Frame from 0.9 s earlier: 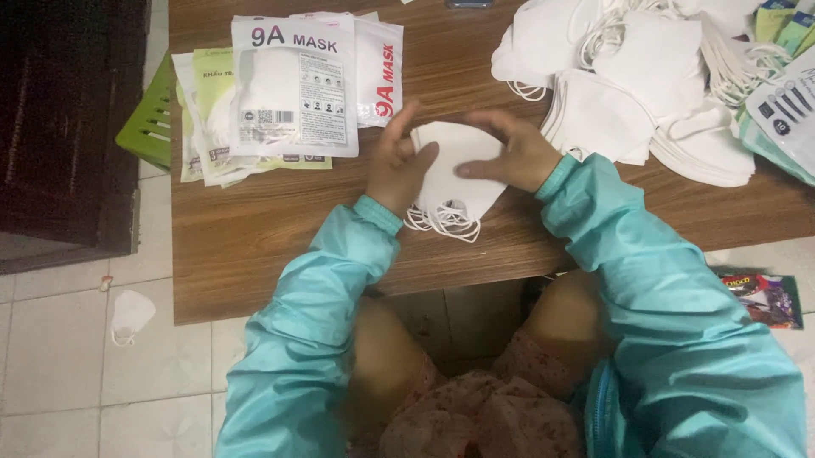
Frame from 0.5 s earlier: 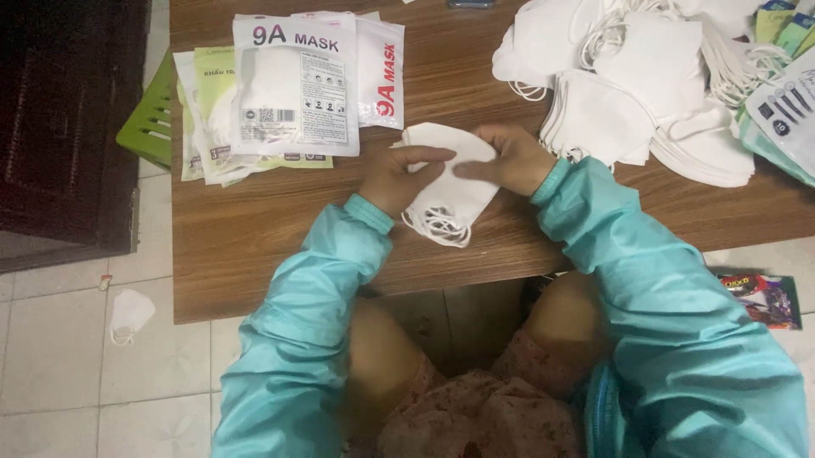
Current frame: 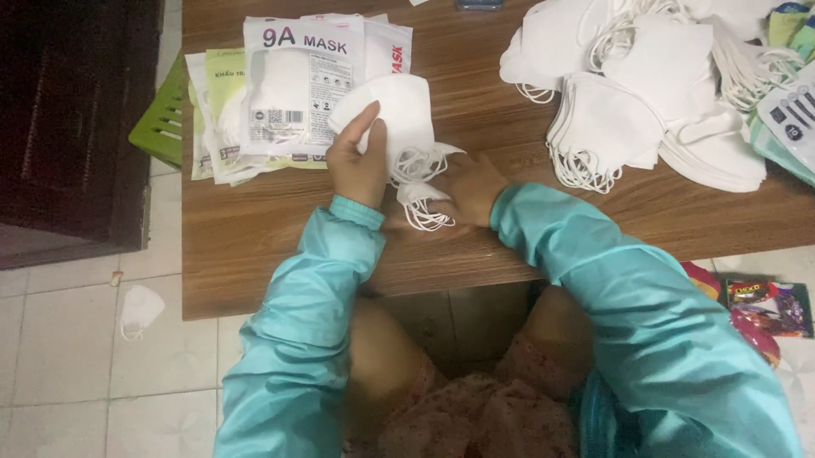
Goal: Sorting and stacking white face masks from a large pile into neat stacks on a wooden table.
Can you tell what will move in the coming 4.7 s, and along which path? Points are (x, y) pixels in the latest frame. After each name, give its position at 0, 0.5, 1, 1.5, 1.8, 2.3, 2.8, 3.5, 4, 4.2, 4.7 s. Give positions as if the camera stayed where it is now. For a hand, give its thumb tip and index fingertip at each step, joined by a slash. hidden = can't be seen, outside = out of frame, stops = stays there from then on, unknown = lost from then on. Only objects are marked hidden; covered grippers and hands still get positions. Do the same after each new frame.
stack of white folded masks: (390, 121) (410, 137) (418, 145) (418, 146) (416, 148) (428, 160) (432, 160) (434, 161) (430, 158) stops
small stack of white folded masks: (430, 184) (501, 162) (518, 174) stops
white folded face mask: hidden hidden hidden (495, 159) (503, 151) (473, 165) (445, 160) (445, 162) (441, 158) (437, 155) hidden
white folded face mask: hidden hidden hidden hidden hidden hidden (506, 164) (506, 164) (506, 140) (513, 113) (480, 158)
left hand: (380, 124)/(373, 104) (399, 128)/(401, 115) (407, 135)/(411, 124) (409, 135)/(413, 125) (409, 136)/(411, 127) (460, 153)/(450, 144) (427, 139)/(431, 143) (430, 140)/(436, 143) (421, 139)/(430, 138) (413, 137)/(424, 140) (430, 138)/(431, 141)
right hand: (430, 206)/(431, 183) (491, 172)/(499, 120) (492, 171)/(502, 113) (498, 168)/(507, 124) (515, 128)/(514, 114) (481, 149)/(479, 140) (496, 152)/(503, 123) (501, 167)/(508, 115) (526, 111)/(527, 108) (543, 89)/(546, 90) (497, 133)/(494, 129)

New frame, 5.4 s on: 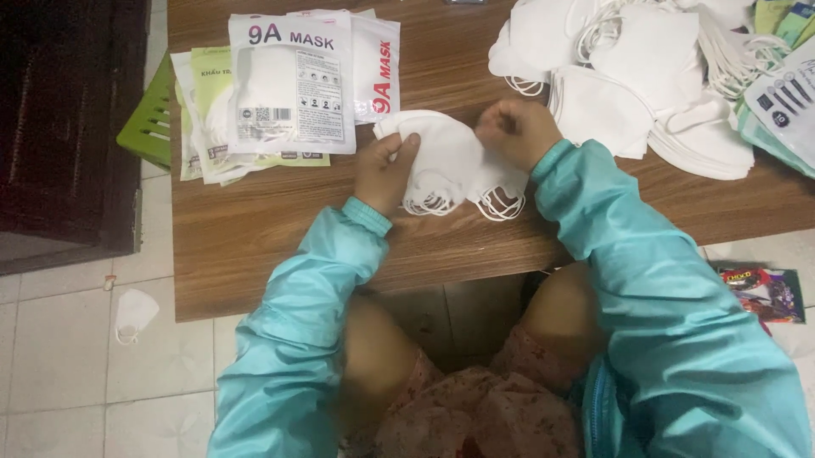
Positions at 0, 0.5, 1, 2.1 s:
white folded face mask: (498, 170) (498, 170) (493, 151) (455, 164)
right hand: (480, 132)/(481, 124) (497, 163)/(501, 129) (503, 137)/(509, 122) (458, 154)/(465, 149)

